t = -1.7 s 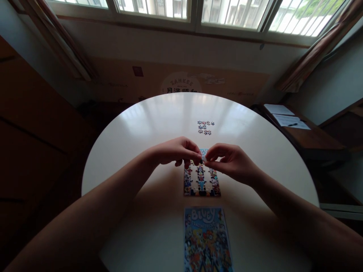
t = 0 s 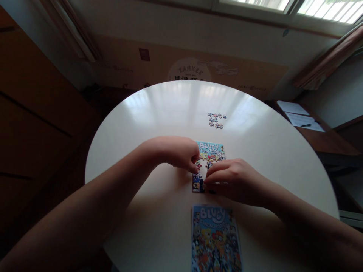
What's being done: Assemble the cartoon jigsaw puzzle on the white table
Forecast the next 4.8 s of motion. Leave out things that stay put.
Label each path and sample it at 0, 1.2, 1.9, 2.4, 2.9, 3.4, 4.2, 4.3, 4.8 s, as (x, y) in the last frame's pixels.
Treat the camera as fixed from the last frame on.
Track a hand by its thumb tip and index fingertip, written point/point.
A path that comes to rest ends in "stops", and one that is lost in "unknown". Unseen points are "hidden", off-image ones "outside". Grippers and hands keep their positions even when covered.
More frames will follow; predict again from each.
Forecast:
left hand: (196, 172)/(186, 170) (199, 179)/(189, 177) (203, 179)/(188, 175) (200, 140)/(184, 141) (195, 129)/(183, 134) (193, 131)/(188, 135) (187, 123)/(187, 125) stops
right hand: (211, 186)/(208, 191) (218, 181)/(214, 184) (221, 179)/(212, 181) (223, 161)/(217, 161) (235, 140)/(244, 146) (249, 122)/(243, 136) (231, 133)/(229, 123) (231, 134)/(229, 122) (236, 120)/(233, 110)

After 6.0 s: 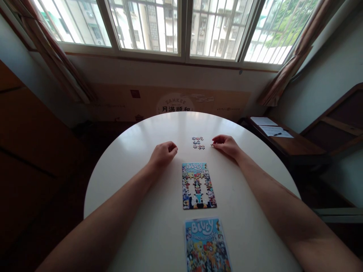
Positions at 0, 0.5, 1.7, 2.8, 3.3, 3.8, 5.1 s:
dark blue and white jigsaw piece: (213, 144) (220, 140) (207, 164) (209, 172) stops
left hand: (177, 149)/(177, 151) (182, 150)/(183, 152) (205, 166)/(201, 171) (208, 176)/(203, 181) (207, 175)/(203, 180) (207, 179)/(204, 181) (205, 174)/(202, 178)
right hand: (213, 145)/(212, 141) (220, 141)/(225, 138) (212, 165)/(210, 160) (211, 178)/(207, 173) (211, 179)/(207, 173) (209, 175)/(208, 168) (208, 178)/(204, 172)

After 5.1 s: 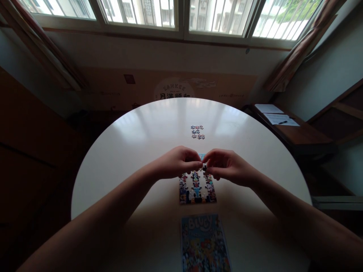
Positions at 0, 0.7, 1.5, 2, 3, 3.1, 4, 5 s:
dark blue and white jigsaw piece: (204, 166) (204, 171) (207, 191) stops
left hand: (204, 168)/(201, 171) (205, 173)/(200, 178) (195, 186)/(190, 187) (194, 187)/(191, 188) (195, 186)/(190, 187) (195, 186)/(190, 187) (200, 190)/(194, 189) (190, 157)/(181, 156)
right hand: (206, 173)/(202, 166) (204, 174)/(205, 173) (212, 194)/(207, 196) (213, 193)/(208, 198) (216, 187)/(206, 191) (220, 186)/(208, 193) (222, 189)/(208, 201) (222, 191)/(210, 200)

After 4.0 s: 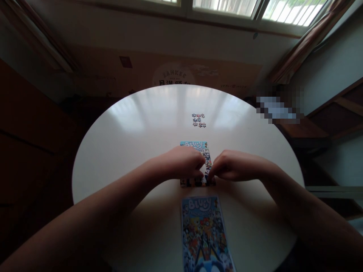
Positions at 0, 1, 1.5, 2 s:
left hand: (199, 176)/(194, 175) (190, 144)/(181, 143) (186, 137)/(175, 138) (179, 126)/(170, 134)
right hand: (221, 175)/(207, 185) (220, 177)/(209, 184) (219, 169)/(207, 175) (213, 144)/(207, 145)

